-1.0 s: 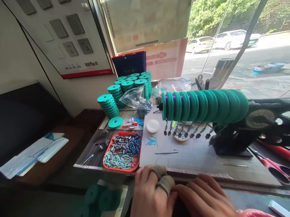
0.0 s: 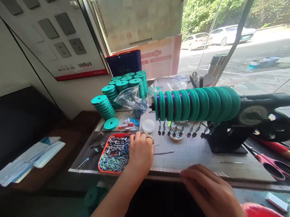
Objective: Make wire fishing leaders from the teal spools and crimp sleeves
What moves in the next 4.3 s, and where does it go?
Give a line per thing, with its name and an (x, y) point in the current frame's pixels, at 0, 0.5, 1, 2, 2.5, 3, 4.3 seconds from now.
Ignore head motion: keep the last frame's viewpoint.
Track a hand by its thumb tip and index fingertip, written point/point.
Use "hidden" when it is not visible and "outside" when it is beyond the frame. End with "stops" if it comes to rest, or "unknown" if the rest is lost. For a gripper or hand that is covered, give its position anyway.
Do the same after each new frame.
thin blue sleeve tube: hidden (149, 157) outside outside hidden hidden hidden
fishing leader line with dark sinker: (203, 135) (203, 135) (213, 150) (211, 148) (211, 147) (213, 149) (210, 146)
left hand: (152, 144)/(150, 144) (152, 154)/(152, 157) outside outside outside outside outside
right hand: (188, 179)/(183, 176) (192, 189)/(186, 187) outside outside outside outside outside

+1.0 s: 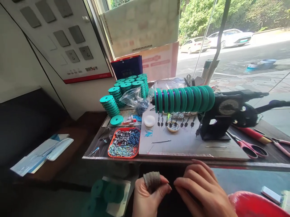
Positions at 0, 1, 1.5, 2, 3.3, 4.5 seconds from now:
left hand: (171, 182)/(168, 185) (168, 185)/(169, 186) (167, 185)/(169, 186) (167, 187)/(168, 187) (165, 185)/(166, 187) (165, 184)/(167, 187)

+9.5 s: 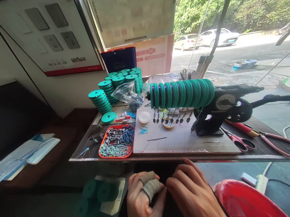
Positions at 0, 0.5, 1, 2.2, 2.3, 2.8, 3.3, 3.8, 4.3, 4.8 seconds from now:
thin blue sleeve tube: hidden hidden (164, 178) hidden hidden hidden hidden hidden (160, 170) (156, 169)
fishing leader line with dark sinker: (193, 128) (192, 126) (192, 125) (191, 124) (190, 125) (191, 126) (192, 126) (192, 127) (192, 125) (184, 128)
left hand: (160, 186)/(163, 189) (161, 180)/(164, 181) (163, 180)/(164, 172) (162, 169)/(164, 171) (161, 168)/(163, 169) (161, 172)/(163, 175) (162, 169)/(162, 175) (160, 168)/(160, 175) (155, 171)/(154, 172) (136, 159)/(134, 154)
right hand: (174, 183)/(170, 186) (176, 180)/(171, 179) (177, 177)/(171, 178) (177, 167)/(171, 168) (176, 169)/(171, 170) (175, 170)/(170, 172) (175, 169)/(171, 174) (174, 168)/(172, 176) (171, 166)/(169, 171) (164, 167)/(163, 169)

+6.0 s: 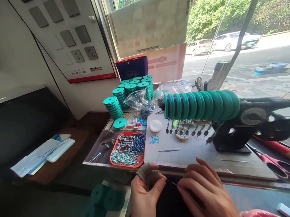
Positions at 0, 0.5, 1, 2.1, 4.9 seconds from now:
fishing leader line with dark sinker: (209, 140) (211, 140) (213, 136) (213, 137) (207, 147)
left hand: (166, 177)/(156, 168) (166, 180)/(159, 171) (185, 181)/(193, 189) (241, 102)/(213, 93) unknown
right hand: (183, 186)/(181, 188) (184, 184)/(182, 188) (192, 175)/(191, 182) (204, 178)/(205, 187) (200, 158)/(198, 162)

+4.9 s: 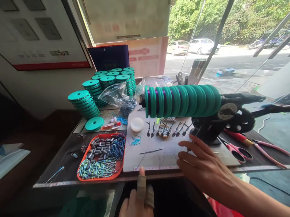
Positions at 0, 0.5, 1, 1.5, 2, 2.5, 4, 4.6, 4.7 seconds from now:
fishing leader line with dark sinker: (189, 148) (188, 148) (194, 144) (198, 147) (198, 147) (197, 151) (185, 148) (187, 150) (187, 150)
right hand: (183, 162)/(181, 166) (184, 161)/(183, 166) (195, 160)/(194, 169) (187, 163)/(186, 165) (186, 168)/(190, 174) (188, 176)/(187, 178) (189, 176)/(174, 170) (185, 175)/(175, 176) (183, 171)/(173, 173)

